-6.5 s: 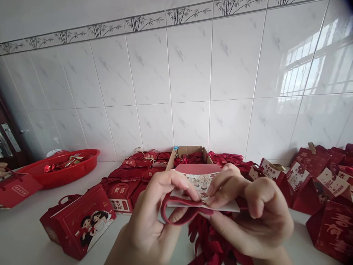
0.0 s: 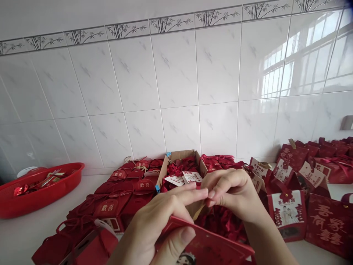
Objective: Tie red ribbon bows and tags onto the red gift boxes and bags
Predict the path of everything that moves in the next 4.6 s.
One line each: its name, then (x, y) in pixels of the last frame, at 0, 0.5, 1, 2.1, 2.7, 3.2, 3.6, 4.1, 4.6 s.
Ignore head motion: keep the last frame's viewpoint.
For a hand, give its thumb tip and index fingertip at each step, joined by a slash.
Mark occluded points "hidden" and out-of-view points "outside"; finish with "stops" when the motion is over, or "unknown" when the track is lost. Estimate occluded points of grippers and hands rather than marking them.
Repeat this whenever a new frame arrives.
red gift box with bride and groom picture: (208, 247) (209, 246) hidden (187, 194) (193, 193) (209, 184) (204, 185) (188, 194) (197, 204)
gold strap handle: (196, 209) (199, 212) (207, 214) (195, 205) (196, 204) (200, 178) (178, 173) (159, 208) (162, 224)
right hand: (210, 207)/(214, 202) (209, 204)/(212, 204) (219, 218)/(224, 213) (199, 195)/(204, 194) (202, 187)/(217, 170) (214, 162)/(223, 168) (208, 168)/(219, 171) (193, 211)/(202, 213) (192, 222)/(203, 221)

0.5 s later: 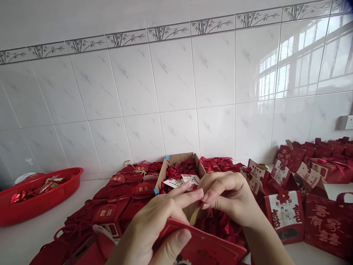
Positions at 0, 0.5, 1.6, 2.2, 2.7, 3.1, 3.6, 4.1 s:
red gift box with bride and groom picture: (203, 247) hidden (182, 196) (188, 195) (205, 186) (200, 187) (184, 197) (192, 207)
gold strap handle: (194, 213) (200, 215) (190, 207) (191, 206) (197, 181) (174, 176) (155, 211) (158, 226)
right hand: (203, 206)/(205, 206) (212, 219)/(215, 214) (194, 197)/(199, 196) (197, 189)/(211, 172) (209, 165)/(218, 170) (204, 170)/(215, 173) (188, 213)/(197, 214) (187, 224)/(198, 222)

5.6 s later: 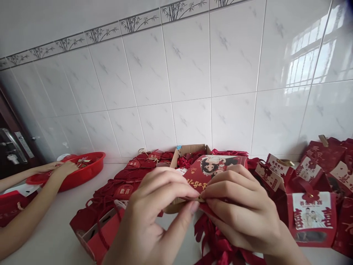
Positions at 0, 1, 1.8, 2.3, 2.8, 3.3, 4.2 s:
red gift box with bride and groom picture: (212, 175) (217, 172) (208, 168) (208, 170) (207, 167) (204, 172) (201, 226)
gold strap handle: (176, 205) (183, 201) (179, 191) (182, 186) (181, 194) (180, 207) (178, 177)
left hand: (185, 199)/(196, 203) (195, 197)/(202, 205) (192, 186)/(201, 188) (194, 181)/(202, 182) (186, 201)/(188, 175) (175, 200)/(186, 212) (190, 173)/(180, 173)
right hand: (212, 198)/(212, 215) (216, 192)/(217, 211) (208, 180)/(208, 190) (204, 177)/(207, 187) (217, 183)/(216, 198) (214, 188)/(212, 202) (180, 205)/(194, 195)

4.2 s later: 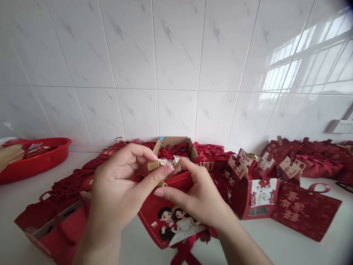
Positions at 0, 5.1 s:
red gift box with rope handles: (62, 232) (168, 220)
left hand: (168, 164)/(157, 163) (154, 217)/(161, 213)
right hand: (155, 195)/(171, 185) (230, 167)/(235, 180)

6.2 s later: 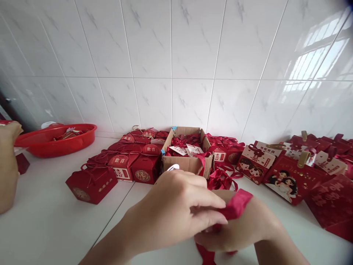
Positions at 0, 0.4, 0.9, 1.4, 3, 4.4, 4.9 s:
long red satin ribbon: (234, 206) (213, 168) (214, 162) (219, 159) (198, 183) (191, 182) (196, 186)
left hand: (224, 214)/(220, 220) (198, 182)/(195, 189) (197, 179)/(193, 184) (195, 186)/(188, 191) (177, 186)/(186, 186) (182, 189)/(181, 187) (182, 175)/(177, 181)

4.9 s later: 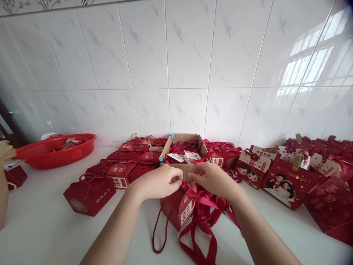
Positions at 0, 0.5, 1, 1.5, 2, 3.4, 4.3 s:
long red satin ribbon: (193, 194) (191, 171) (238, 174) (209, 194) (197, 200) (191, 198) (166, 169)
left hand: (180, 182)/(175, 189) (181, 165)/(183, 167) (161, 187)/(162, 188) (166, 185)/(167, 189) (167, 192)/(174, 187) (165, 168)/(162, 173) (160, 145)/(156, 150)
right hand: (189, 177)/(192, 183) (191, 169)/(194, 175) (288, 145)/(278, 149) (196, 157)/(203, 169) (189, 186)/(189, 195) (181, 189)/(184, 191) (184, 201)/(186, 198)

